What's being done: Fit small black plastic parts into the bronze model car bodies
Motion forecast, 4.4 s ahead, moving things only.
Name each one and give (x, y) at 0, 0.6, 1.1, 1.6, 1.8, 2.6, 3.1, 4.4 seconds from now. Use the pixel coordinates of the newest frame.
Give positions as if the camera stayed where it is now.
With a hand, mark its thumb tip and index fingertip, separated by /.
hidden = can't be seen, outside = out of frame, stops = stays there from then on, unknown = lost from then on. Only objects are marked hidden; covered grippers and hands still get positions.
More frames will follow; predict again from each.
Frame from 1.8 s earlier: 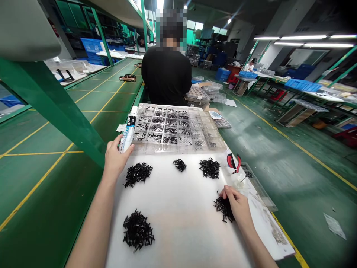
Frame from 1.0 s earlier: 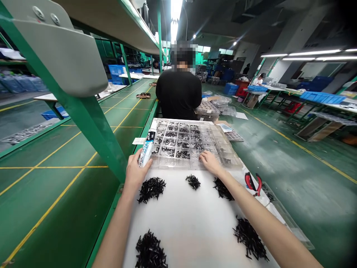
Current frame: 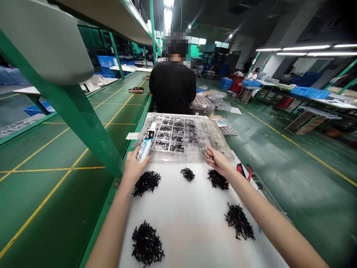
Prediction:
right hand: (200, 150)/(201, 157) (230, 195)/(231, 209) (184, 141)/(185, 138) (185, 141)/(186, 138) (185, 142)/(186, 139) (187, 143)/(188, 140) (183, 144)/(184, 141) (227, 202)/(235, 212)

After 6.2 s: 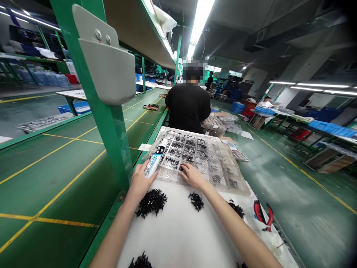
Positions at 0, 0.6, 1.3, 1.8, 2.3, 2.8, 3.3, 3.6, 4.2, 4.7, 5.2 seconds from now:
handful of small black plastic parts: hidden hidden hidden hidden hidden hidden (272, 262) outside hidden hidden hidden
right hand: (180, 172)/(180, 167) (182, 171)/(182, 169) (180, 172)/(181, 167) (180, 174)/(181, 171) (177, 169)/(180, 170) (190, 151)/(188, 157) (266, 234)/(269, 251) (279, 246)/(274, 266) (223, 192)/(218, 198) (178, 172)/(181, 171) (211, 169)/(210, 180)

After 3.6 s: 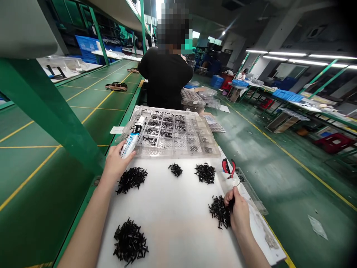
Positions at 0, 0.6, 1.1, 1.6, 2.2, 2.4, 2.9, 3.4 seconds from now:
white and blue glue tube: (132, 140) (132, 140) (127, 142) (129, 139) (138, 139) (136, 139) (171, 137) (190, 136)
left hand: (134, 151)/(126, 141) (133, 152)/(126, 142) (129, 150)/(123, 141) (131, 151)/(124, 141) (140, 151)/(132, 139) (138, 151)/(129, 140) (170, 146)/(165, 137) (189, 141)/(183, 134)
right hand: (234, 186)/(231, 199) (192, 157)/(190, 164) (156, 150)/(158, 149) (184, 141)/(185, 150) (231, 187)/(228, 201) (237, 191)/(230, 202) (219, 221)/(212, 210) unknown

